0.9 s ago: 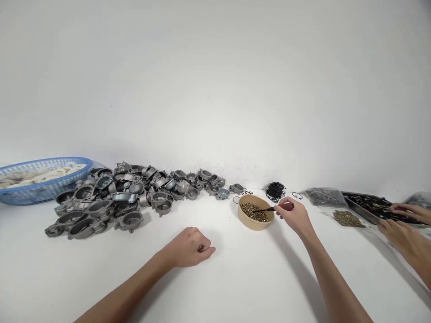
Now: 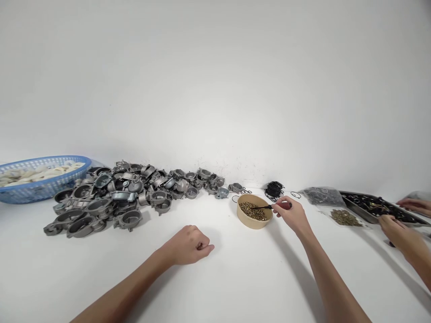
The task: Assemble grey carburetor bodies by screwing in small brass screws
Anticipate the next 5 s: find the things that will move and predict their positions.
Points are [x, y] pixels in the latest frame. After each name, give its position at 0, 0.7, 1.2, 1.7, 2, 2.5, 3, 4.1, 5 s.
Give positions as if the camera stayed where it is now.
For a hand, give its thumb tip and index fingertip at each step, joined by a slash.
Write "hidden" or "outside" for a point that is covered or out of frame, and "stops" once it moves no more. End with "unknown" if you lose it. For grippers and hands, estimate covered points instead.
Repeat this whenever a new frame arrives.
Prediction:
red-handled screwdriver: [273, 206] [273, 207] [273, 206] [267, 201] [263, 205] [260, 209] stops
grey carburetor body with white float: hidden hidden hidden [97, 239] [97, 239] [97, 239] [101, 240] [217, 227] [213, 228]
grey carburetor bowl cover: hidden hidden hidden hidden hidden hidden [192, 190] [222, 209] [214, 199]
left hand: [207, 244]/[194, 245] [208, 244]/[193, 245] [208, 244]/[193, 244] [209, 244]/[193, 244] [209, 243]/[193, 244] [179, 221]/[181, 219] [116, 234]/[108, 224] [213, 232]/[220, 216] [216, 238]/[220, 219]
right hand: [273, 205]/[277, 206] [273, 204]/[278, 206] [272, 203]/[277, 206] [269, 204]/[272, 203] [265, 208]/[265, 205] [227, 219]/[223, 216] [187, 195]/[196, 185] [233, 214]/[221, 211] [218, 203]/[216, 196]

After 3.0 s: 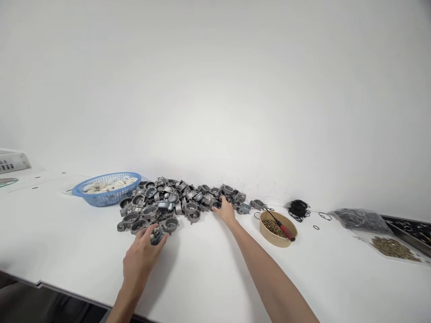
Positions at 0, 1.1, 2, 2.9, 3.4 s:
grey carburetor body with white float: [156, 236] [243, 237] [239, 238] stops
grey carburetor bowl cover: [218, 203] [247, 222] [238, 212] [243, 222] [242, 229]
left hand: [164, 234]/[158, 226] [239, 242]/[245, 229] [242, 248]/[245, 232] [235, 234]/[235, 224] [234, 241]/[240, 219]
right hand: [213, 208]/[220, 199] [257, 227]/[246, 224] [242, 217]/[240, 210] [252, 228]/[251, 228] [256, 234]/[249, 236]

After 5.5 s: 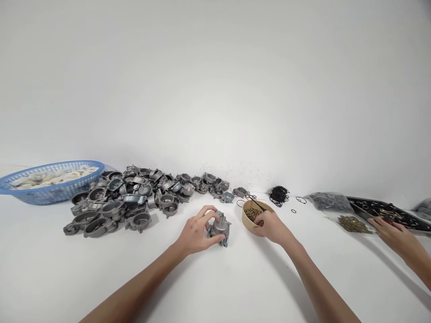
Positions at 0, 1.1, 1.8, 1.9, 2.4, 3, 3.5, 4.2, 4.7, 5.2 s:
red-handled screwdriver: [261, 208] [261, 208] [261, 208] [261, 208] [261, 208] [261, 208] [261, 208] [267, 214] [262, 190] [249, 203]
small brass screw: hidden hidden [226, 227] [225, 228] [214, 224] [214, 231] [214, 228] hidden hidden hidden
left hand: [222, 235]/[218, 222] [230, 233]/[232, 233] [225, 230]/[228, 226] [225, 230]/[229, 224] [213, 225]/[216, 223] [214, 231]/[215, 230] [214, 229]/[214, 229] [225, 242]/[220, 223] [226, 244]/[223, 222] [225, 244]/[223, 222]
right hand: [259, 228]/[262, 233] [230, 233]/[232, 229] [230, 230]/[231, 226] [230, 230]/[230, 226] [235, 219]/[233, 219] [233, 222]/[227, 222] [233, 229]/[229, 229] [272, 216]/[270, 210] [274, 192]/[268, 191] [250, 198]/[246, 200]

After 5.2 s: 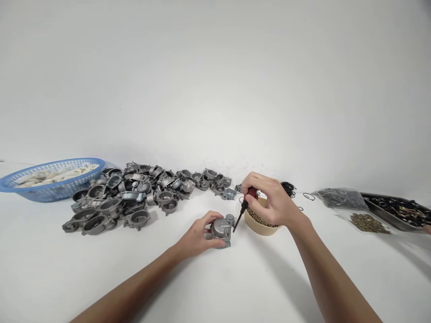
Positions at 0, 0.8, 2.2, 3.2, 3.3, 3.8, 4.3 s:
red-handled screwdriver: [246, 204] [235, 218] [231, 210] stops
right hand: [251, 196]/[247, 199] [239, 209]/[236, 214] [233, 205]/[218, 190] [234, 205]/[224, 192] [232, 207]/[225, 192] [233, 203]/[225, 189] [233, 204]/[225, 186]

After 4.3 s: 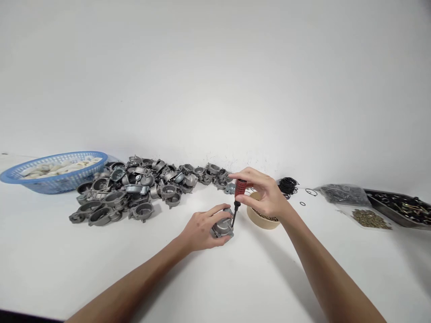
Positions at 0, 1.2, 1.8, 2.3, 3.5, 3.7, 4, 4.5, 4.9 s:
red-handled screwdriver: [238, 200] [239, 201] [237, 202] [248, 191] [231, 204] stops
grey carburetor body with white float: [223, 229] [222, 229] [222, 229] [217, 231] stops
grey carburetor bowl cover: [224, 223] [223, 224] [223, 224] [218, 223] [215, 228] stops
left hand: [227, 235]/[231, 218] [227, 235]/[230, 218] [228, 236]/[230, 218] [224, 233]/[224, 214] [220, 247]/[228, 223] [219, 242]/[228, 226] [218, 239]/[226, 226] [220, 239]/[225, 227] [223, 240]/[227, 224]
right hand: [238, 197]/[230, 179] [235, 199]/[229, 182] [238, 199]/[228, 183] [250, 190]/[250, 167] [232, 201]/[225, 184] [231, 201]/[226, 182] [232, 202]/[225, 183] [230, 201]/[222, 185] [230, 201]/[224, 181]

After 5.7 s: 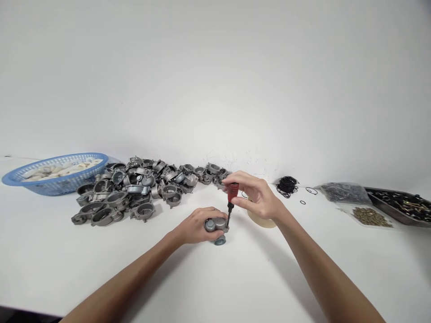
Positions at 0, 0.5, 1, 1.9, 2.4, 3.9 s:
red-handled screwdriver: [231, 203] [230, 203] [260, 176] [269, 209] stops
grey carburetor body with white float: [217, 231] [216, 231] [214, 227] [225, 246] [225, 242] [324, 208]
grey carburetor bowl cover: [216, 223] [215, 223] [213, 216] [231, 243] [231, 241] [328, 204]
left hand: [220, 232]/[228, 220] [220, 234]/[228, 221] [219, 222]/[222, 209] [228, 254]/[232, 219] [223, 235]/[226, 211] [211, 219]/[197, 222]
right hand: [232, 201]/[224, 182] [226, 199]/[220, 186] [262, 174]/[270, 165] [246, 244]/[227, 220] [229, 256]/[220, 224] [314, 204]/[337, 197]

